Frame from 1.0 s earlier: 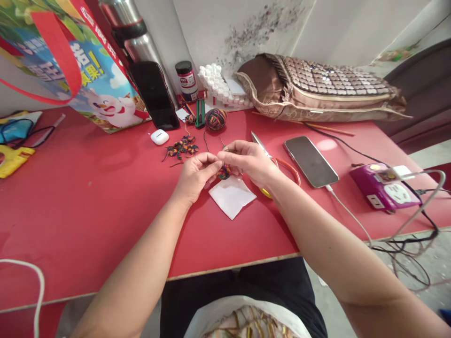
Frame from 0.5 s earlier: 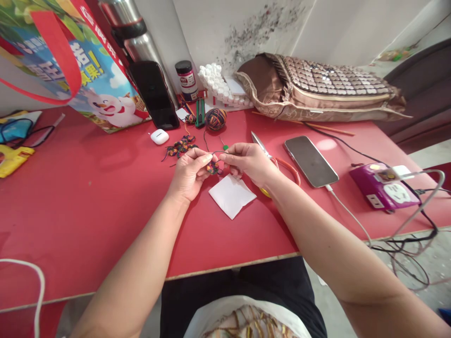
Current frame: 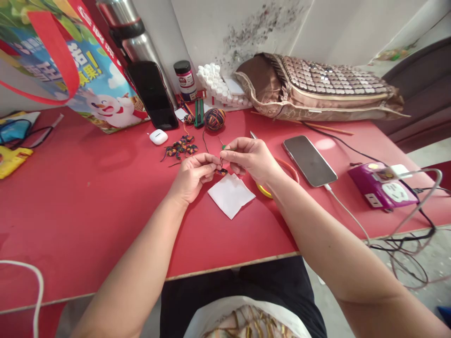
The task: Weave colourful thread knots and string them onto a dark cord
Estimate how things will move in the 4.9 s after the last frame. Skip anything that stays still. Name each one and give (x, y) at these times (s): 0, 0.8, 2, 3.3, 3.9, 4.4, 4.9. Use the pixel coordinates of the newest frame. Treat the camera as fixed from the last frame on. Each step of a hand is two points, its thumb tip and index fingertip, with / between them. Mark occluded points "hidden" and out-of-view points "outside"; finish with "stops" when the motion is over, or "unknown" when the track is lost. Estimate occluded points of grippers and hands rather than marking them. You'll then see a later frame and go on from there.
small multicoloured thread knot: (221, 171) (222, 172) (213, 162) (217, 164) (218, 160) (219, 160) (213, 156)
left hand: (221, 167)/(220, 163) (227, 166)/(219, 167) (213, 159)/(210, 152) (214, 155)/(212, 157) (212, 155)/(210, 155) (213, 155)/(211, 155) (206, 153)/(206, 152)
right hand: (214, 154)/(225, 156) (218, 147)/(213, 146) (207, 163)/(213, 159) (213, 156)/(220, 159) (215, 154)/(223, 158) (223, 154)/(230, 154) (223, 147)/(231, 152)

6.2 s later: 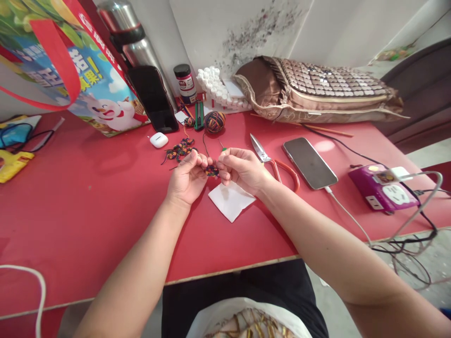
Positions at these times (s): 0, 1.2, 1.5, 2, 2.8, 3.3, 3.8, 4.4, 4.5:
small multicoloured thread knot: (212, 170) (215, 167) (214, 169) (214, 165) (214, 160) (213, 160) (216, 165) stops
left hand: (200, 147)/(197, 166) (226, 169)/(225, 152) (221, 163)/(218, 147) (224, 169)/(219, 145) (225, 160)/(225, 153) (220, 161)/(219, 158) (223, 160)/(221, 162) (230, 169)/(224, 163) (228, 167)/(222, 164)
right hand: (215, 156)/(224, 162) (233, 138)/(236, 134) (211, 151)/(217, 172) (208, 168)/(204, 165) (221, 147)/(224, 153) (227, 140)/(229, 143) (230, 136)/(230, 146) stops

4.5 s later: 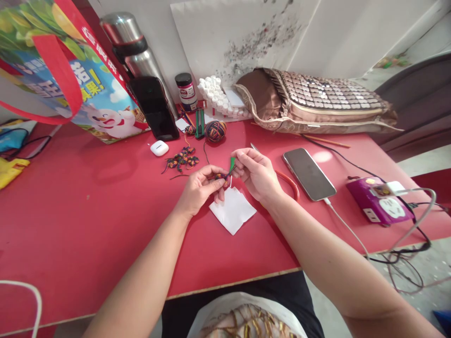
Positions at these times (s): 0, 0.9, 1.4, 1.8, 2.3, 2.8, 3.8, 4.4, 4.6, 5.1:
small multicoloured thread knot: (221, 177) (215, 175) (214, 175) (212, 173) (218, 172) (217, 170) (218, 174) (219, 173) (218, 172) (196, 156)
left hand: (230, 180)/(225, 175) (230, 177)/(219, 177) (220, 172)/(215, 168) (214, 166)/(218, 163) (219, 168)/(215, 174) (218, 169)/(212, 172) (222, 173)/(216, 176) (226, 174)/(217, 176) (226, 174)/(216, 173) (198, 153)/(192, 160)
right hand: (235, 151)/(234, 157) (225, 170)/(220, 175) (228, 167)/(221, 153) (222, 175)/(211, 173) (218, 173)/(225, 176) (220, 172)/(224, 170) (218, 176)/(224, 174) (218, 173)/(226, 175) (219, 172)/(225, 174) (233, 157)/(234, 158)

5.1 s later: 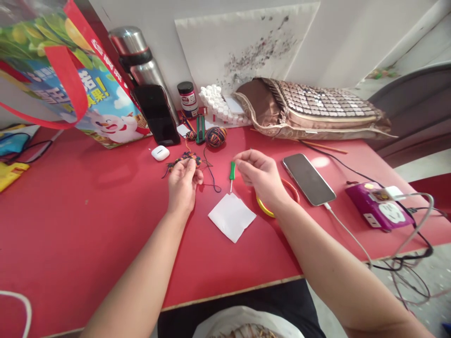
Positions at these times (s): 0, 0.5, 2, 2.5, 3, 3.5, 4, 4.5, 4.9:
small multicoloured thread knot: (197, 161) (209, 160) (209, 160) (209, 160) (209, 160) (209, 160) (199, 167) (188, 174) (178, 181)
white paper tissue: (232, 217) (232, 217) hidden hidden (243, 211) (228, 211) stops
left hand: (199, 157)/(193, 165) (194, 164)/(187, 160) (201, 166)/(198, 165) (199, 168)/(197, 168) (192, 171)/(191, 164) (211, 164)/(204, 151) (210, 161)/(214, 160) (200, 164)/(203, 158) (190, 177)/(184, 171)
right hand: (234, 162)/(235, 162) (226, 206)/(219, 183) unknown

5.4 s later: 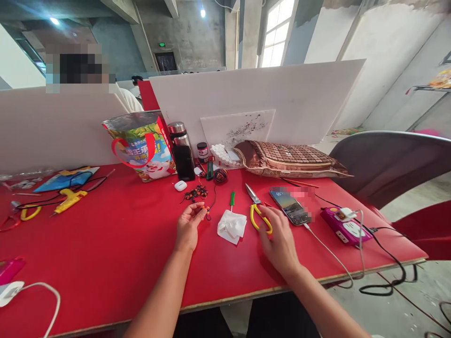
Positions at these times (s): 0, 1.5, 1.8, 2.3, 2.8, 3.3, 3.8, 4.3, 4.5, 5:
small multicoloured thread knot: (202, 209) (224, 189) (221, 192) (224, 191) (225, 193) (220, 191) (220, 191) (220, 192) (221, 192) (204, 197)
left hand: (208, 209)/(202, 205) (181, 199)/(176, 198) (197, 197)/(197, 187) (192, 192)/(196, 189) (200, 196)/(200, 194) (195, 190)/(193, 187) (194, 185)/(195, 184) (184, 194)/(186, 190) (190, 206)/(190, 206) (186, 205)/(189, 199)
right hand: (262, 222)/(258, 208) (224, 188)/(223, 187) (221, 192)/(219, 192) (225, 192)/(223, 191) (226, 193)/(224, 192) (221, 192)/(219, 191) (221, 192)/(217, 191) (222, 193)/(218, 190) (223, 195)/(217, 189) (208, 199)/(201, 196)

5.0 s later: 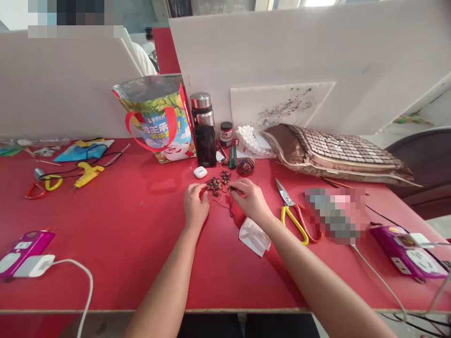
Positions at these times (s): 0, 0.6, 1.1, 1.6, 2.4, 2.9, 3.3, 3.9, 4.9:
left hand: (204, 192)/(208, 186) (207, 191)/(208, 193) (210, 193)/(211, 192) (217, 193)/(218, 190) (232, 192)/(226, 174) (224, 190)/(215, 174) (220, 220)/(226, 217) (205, 235)/(205, 239) unknown
right hand: (232, 191)/(223, 186) (247, 196)/(240, 191) (251, 206)/(243, 205) (252, 202)/(245, 201) (252, 201)/(244, 200) (255, 200)/(247, 197) (255, 204)/(248, 200) (273, 233)/(272, 219) (272, 239)/(277, 218)

